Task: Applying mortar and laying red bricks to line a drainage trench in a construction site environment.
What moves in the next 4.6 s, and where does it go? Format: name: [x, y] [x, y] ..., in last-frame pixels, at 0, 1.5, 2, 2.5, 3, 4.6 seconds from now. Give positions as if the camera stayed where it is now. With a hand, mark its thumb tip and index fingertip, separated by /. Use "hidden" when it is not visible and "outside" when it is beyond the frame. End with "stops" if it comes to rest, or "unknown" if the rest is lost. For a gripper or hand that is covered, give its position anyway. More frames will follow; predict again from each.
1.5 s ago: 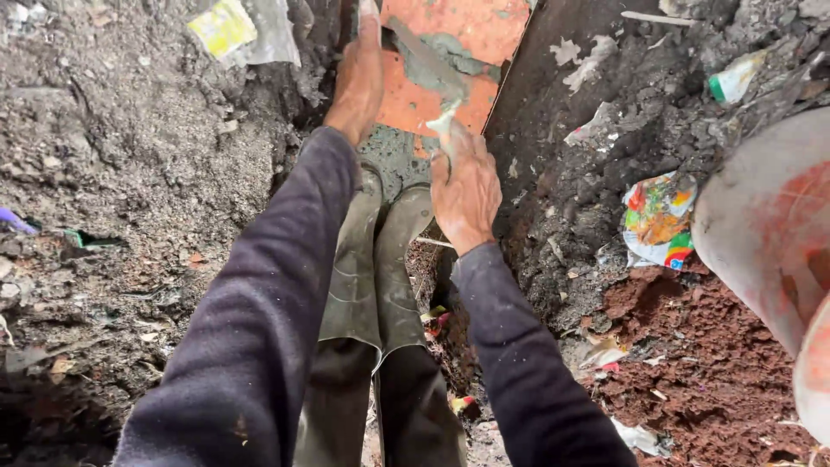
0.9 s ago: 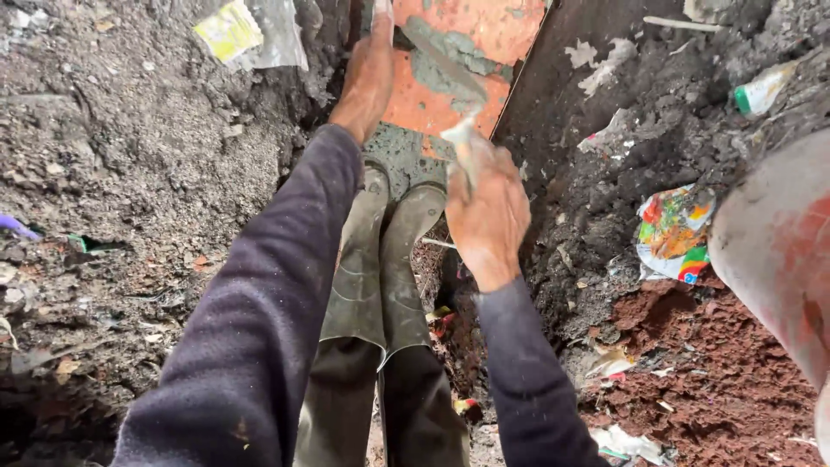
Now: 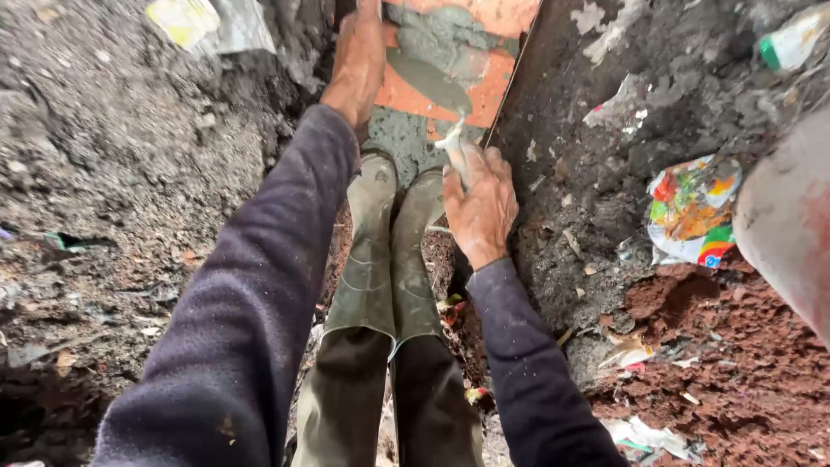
metal mason's trowel: [447, 104] [524, 127] [500, 119] [454, 90] [486, 319] hidden
worn orange mortar bucket: [794, 233] [794, 233] [794, 233] [794, 233] [794, 233] outside
left hand: outside/[385, 39] [504, 42]/[491, 28] [392, 31]/[385, 13] [357, 41]/[356, 37] outside outside
right hand: [452, 175]/[464, 145] [469, 187]/[499, 161] [487, 169]/[469, 166] [451, 144]/[445, 143] [489, 394]/[473, 369] outside

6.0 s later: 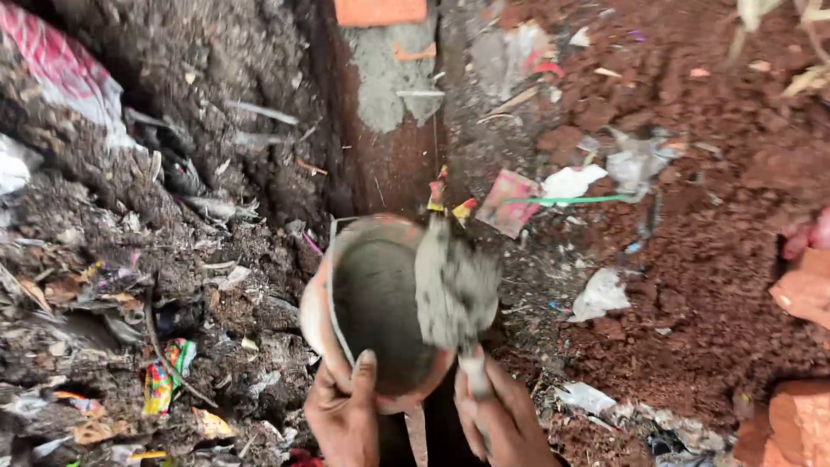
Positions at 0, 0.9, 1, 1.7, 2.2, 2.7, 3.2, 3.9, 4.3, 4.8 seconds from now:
metal mason's trowel: [460, 309] [451, 291] [426, 319] [395, 217] [411, 260] [365, 362] [364, 101] [394, 365] [402, 381] [427, 236]
worn orange mortar bucket: [381, 314] [357, 319] [366, 308] [367, 351] [371, 339] [378, 324] [375, 328] [377, 332] [384, 351] [366, 385]
left hand: [366, 361]/[366, 366] [317, 357]/[317, 355] [321, 350]/[311, 356] [310, 382]/[308, 405] [320, 372]/[318, 378] [328, 355]/[323, 364] [325, 363]/[314, 382] [345, 375]/[336, 380] [335, 388]/[333, 402] [326, 419]/[320, 425]
right hand: [467, 389]/[454, 373] [470, 348]/[476, 330] [441, 348]/[437, 328] [396, 267]/[393, 264] [415, 313]/[421, 296] [392, 387]/[398, 375] [361, 147]/[367, 141] [411, 383]/[408, 375] [432, 430]/[427, 430] [413, 277]/[423, 267]

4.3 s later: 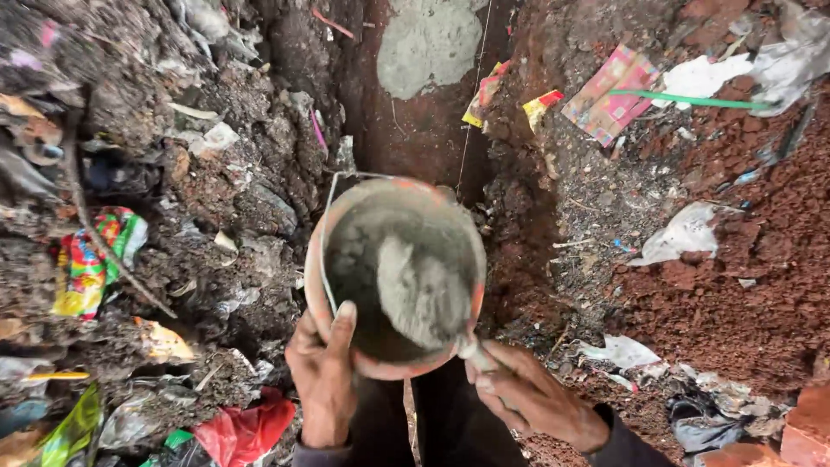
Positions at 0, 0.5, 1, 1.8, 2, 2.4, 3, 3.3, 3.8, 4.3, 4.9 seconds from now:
metal mason's trowel: [437, 309] [463, 144] [454, 277] [392, 354] [399, 323] [420, 130] [449, 316] [393, 369] [455, 204] [460, 340] [456, 356]
worn orange mortar bucket: [396, 279] [346, 317] [370, 294] [368, 297] [353, 322] [345, 332] [380, 318] [387, 316] [372, 344] [373, 349] [411, 392]
left hand: [349, 309]/[345, 328] [326, 352]/[317, 359] [345, 335]/[346, 323] [344, 338]/[333, 361] [317, 365]/[316, 385] [323, 374]/[322, 387] [363, 358]/[347, 370] [369, 339]/[350, 365] [343, 379]/[340, 399] [355, 381]/[353, 375] [401, 442]/[384, 450]
right hand: [479, 371]/[466, 371] [437, 196]/[450, 185] [472, 305]/[469, 312] [430, 404]/[423, 382] [448, 394]/[436, 385] [416, 174]/[423, 172] [458, 351]/[459, 348] [419, 416]/[414, 405] [445, 260]/[446, 257] [468, 372]/[466, 351] [472, 395]/[466, 385]

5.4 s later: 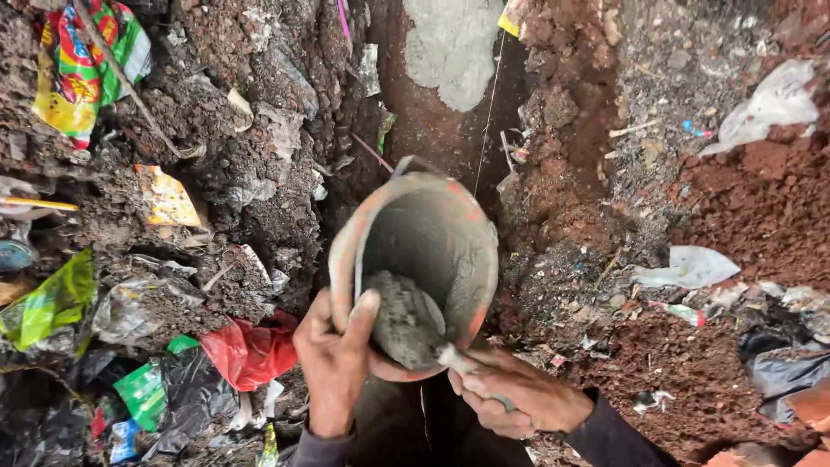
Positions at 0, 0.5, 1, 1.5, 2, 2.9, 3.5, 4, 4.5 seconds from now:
metal mason's trowel: [418, 331] [456, 101] [472, 247] [505, 188] [512, 166] [493, 121] [469, 230] [494, 188] [502, 192]
worn orange mortar bucket: [414, 275] [369, 293] [402, 245] [483, 149] [486, 102] [416, 232] [458, 151] [481, 172] [499, 183]
left hand: [370, 297]/[362, 315] [347, 332]/[342, 346] [369, 270]/[357, 275] [459, 166]/[451, 149] [482, 152]/[489, 135] [389, 251]/[377, 270] [436, 162]/[404, 176] [456, 161]/[443, 162] [474, 184]/[443, 187]
right hand: [475, 377]/[456, 385] [447, 157]/[454, 151] [504, 298]/[503, 283] [507, 225]/[510, 202] [501, 196]/[501, 180] [475, 167]/[481, 168] [476, 279]/[477, 263] [506, 241]/[503, 212] [501, 246]/[507, 201]

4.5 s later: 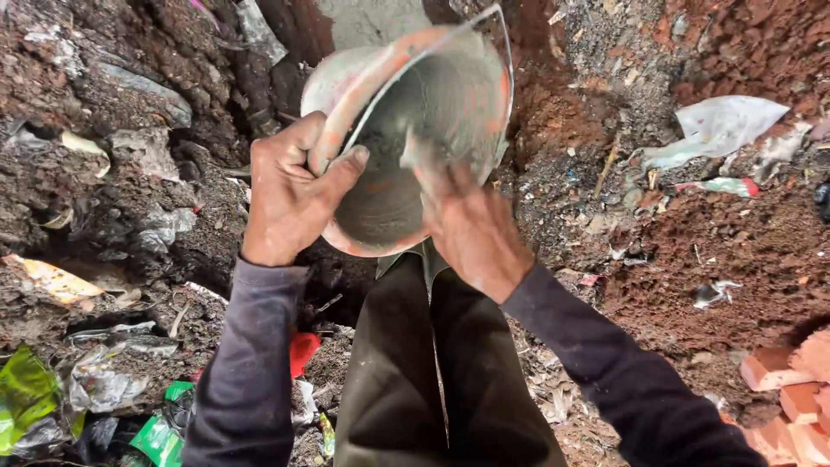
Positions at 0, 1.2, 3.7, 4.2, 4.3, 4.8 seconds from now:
metal mason's trowel: [409, 143] [417, 229] hidden hidden hidden hidden
worn orange mortar bucket: [405, 132] [382, 150] hidden hidden hidden hidden
left hand: [356, 152]/[317, 171] [401, 226]/[369, 238] unknown
right hand: [433, 207]/[418, 153] [446, 248]/[432, 223] unknown

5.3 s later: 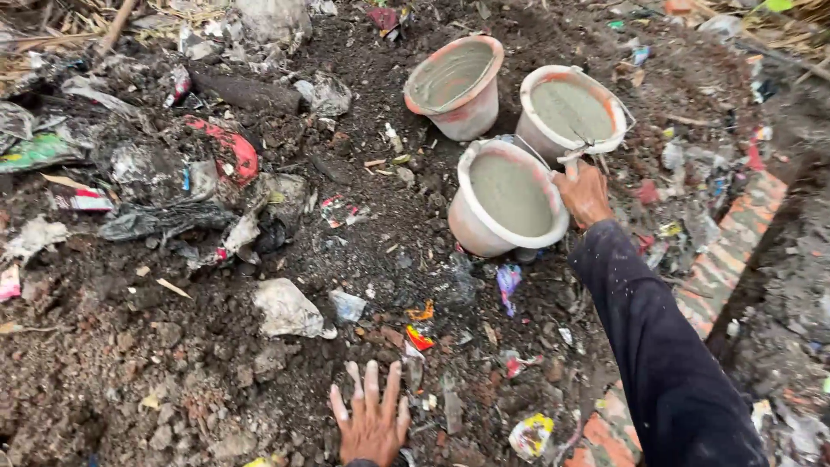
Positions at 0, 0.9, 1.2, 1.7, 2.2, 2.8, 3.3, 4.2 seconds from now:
metal mason's trowel: [584, 145] [557, 183] [702, 247] outside hidden outside outside hidden
whitish mortar bucket: [506, 197] [513, 211] [557, 331] outside outside outside stops
right hand: [555, 175]/[565, 173] [550, 209]/[565, 214] [644, 338]/[663, 366] outside outside outside outside outside

